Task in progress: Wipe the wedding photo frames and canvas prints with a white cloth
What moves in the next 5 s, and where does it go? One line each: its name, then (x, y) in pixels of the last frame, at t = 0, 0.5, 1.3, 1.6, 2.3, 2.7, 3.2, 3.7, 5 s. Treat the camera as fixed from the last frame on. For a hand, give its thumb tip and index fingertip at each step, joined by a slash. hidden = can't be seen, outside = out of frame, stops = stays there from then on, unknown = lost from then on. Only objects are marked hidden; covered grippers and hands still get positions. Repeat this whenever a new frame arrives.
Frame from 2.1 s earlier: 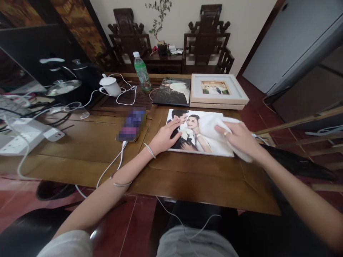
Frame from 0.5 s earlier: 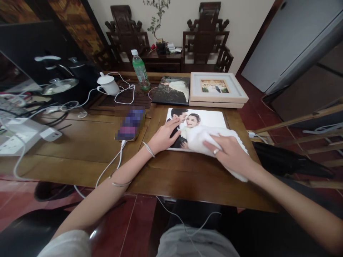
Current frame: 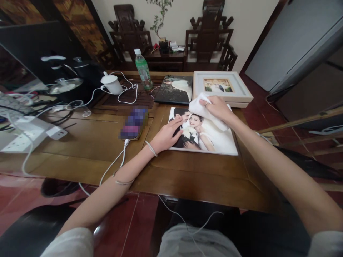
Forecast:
white cloth: (206, 111) (212, 153) (201, 109) (206, 136) (205, 116) (194, 146) (204, 117) (192, 111) (223, 110)
left hand: (183, 130)/(186, 122) (182, 130)/(186, 122) (181, 130)/(187, 122) (179, 129)/(186, 120) (179, 126)/(186, 118) (177, 119)/(181, 114) (183, 131)/(189, 123) stops
right hand: (201, 102)/(204, 109) (204, 161)/(198, 164) (195, 100)/(198, 106) (198, 142)/(194, 144) (194, 116)/(195, 122) (195, 159)/(190, 164) (196, 109)/(200, 117) (186, 103)/(190, 110) (220, 99)/(221, 107)

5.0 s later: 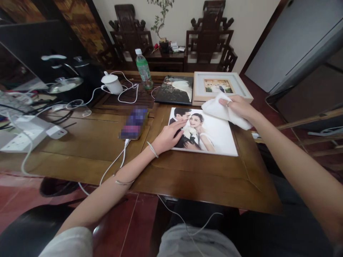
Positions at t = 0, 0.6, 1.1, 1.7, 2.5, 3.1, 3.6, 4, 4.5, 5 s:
white cloth: (224, 111) (225, 154) (211, 111) (217, 152) (205, 114) (208, 140) (203, 111) (209, 151) (204, 116) (191, 140)
left hand: (185, 131)/(190, 124) (185, 131)/(189, 123) (184, 131)/(190, 124) (184, 131)/(189, 124) (184, 131)/(189, 123) (183, 130)/(187, 122) (179, 127)/(184, 118) (179, 127)/(185, 120) (180, 125)/(185, 117) (175, 119)/(182, 115)
right hand: (220, 100)/(222, 108) (220, 152)/(231, 164) (205, 101)/(207, 107) (209, 156)/(209, 164) (197, 105)/(199, 112) (199, 138)/(201, 146) (193, 107)/(192, 113) (202, 160)/(197, 163) (194, 113)/(199, 120) (185, 146)/(188, 153)

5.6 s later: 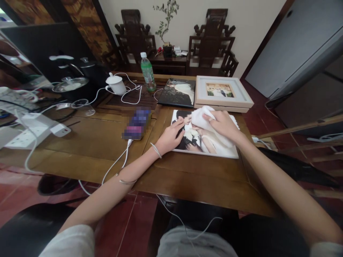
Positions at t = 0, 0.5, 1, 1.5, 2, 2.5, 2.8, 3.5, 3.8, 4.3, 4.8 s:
white cloth: (211, 121) (193, 111) (231, 129) (229, 148) (215, 118) (227, 145) (228, 125) (214, 150) (232, 134) (208, 125) (218, 143)
left hand: (185, 131)/(189, 123) (185, 131)/(189, 123) (185, 131)/(189, 123) (185, 131)/(189, 123) (184, 130)/(188, 121) (188, 138)/(189, 123) (182, 129)/(187, 120) (184, 130)/(187, 121) (184, 131)/(188, 123) (180, 128)/(187, 120) (180, 130)/(187, 123)
right hand: (205, 115)/(212, 122) (185, 104)/(190, 111) (225, 123)/(232, 132) (222, 141)/(231, 153) (203, 112)/(205, 120) (221, 144)/(232, 153) (224, 118)/(230, 126) (208, 156)/(206, 159) (229, 127)/(237, 137) (198, 125)/(200, 132) (210, 140)/(215, 149)

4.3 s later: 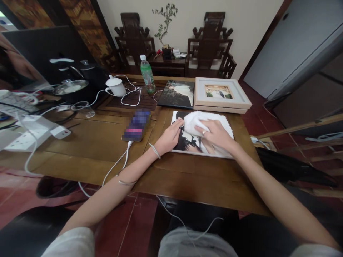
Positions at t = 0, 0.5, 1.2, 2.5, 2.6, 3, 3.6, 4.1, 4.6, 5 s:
white cloth: (206, 126) (217, 143) (206, 145) (202, 144) (210, 140) (198, 137) (305, 118) (269, 146) (296, 134) (230, 140)
white wedding canvas print: (202, 136) (202, 136) (202, 136) (202, 136) (202, 136) (204, 132) (239, 110) (223, 113) (203, 134) (198, 132)
left hand: (180, 130)/(186, 122) (179, 131)/(186, 124) (179, 130)/(185, 123) (173, 117)/(177, 113) (170, 116)/(173, 110) (156, 113)/(158, 104) (186, 126)/(187, 130) (180, 120)/(183, 120) (179, 121)/(178, 124) (176, 121)/(175, 124)
right hand: (197, 127)/(199, 133) (208, 140)/(214, 150) (198, 154)/(190, 153) (196, 153)/(193, 155) (204, 149)/(200, 148) (181, 156)/(176, 153) (247, 131)/(264, 138) (263, 131)/(273, 127) (280, 138)/(291, 149) (227, 155)/(218, 160)

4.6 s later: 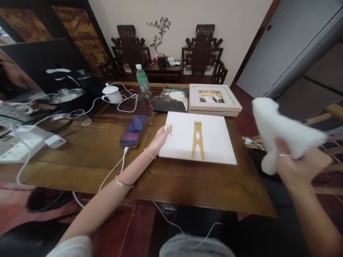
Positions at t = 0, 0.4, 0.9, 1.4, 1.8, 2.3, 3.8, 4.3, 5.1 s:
white cloth: (281, 134) (223, 142) (221, 144) (221, 143) (217, 132) (221, 146) (224, 157) (214, 125) (213, 130)
left hand: (174, 125)/(173, 129) (172, 125)/(170, 129) (175, 133)/(167, 132) (173, 136)/(168, 128) (178, 139)/(179, 130) (176, 136)/(176, 127) stops
right hand: (267, 138)/(278, 149) (221, 157)/(213, 162) (218, 160)/(207, 158) (219, 158)/(207, 156) (216, 139)/(206, 138) (221, 150)/(212, 150) (231, 173)/(212, 166) (207, 126)/(206, 128) (204, 126)/(205, 131)

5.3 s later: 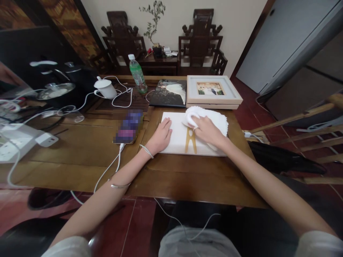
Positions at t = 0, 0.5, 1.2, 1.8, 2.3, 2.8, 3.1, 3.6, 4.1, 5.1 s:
white cloth: (206, 123) (203, 140) (200, 152) (196, 132) (196, 123) (197, 146) (195, 123) (194, 144) (176, 113) (225, 146)
right hand: (196, 126)/(190, 125) (202, 147)/(190, 144) (195, 166)/(180, 161) (189, 140)/(180, 136) (187, 126)/(181, 124) (193, 158)/(184, 159) (186, 126)/(180, 124) (189, 149)/(185, 153) (166, 110)/(167, 112) (223, 149)/(222, 154)

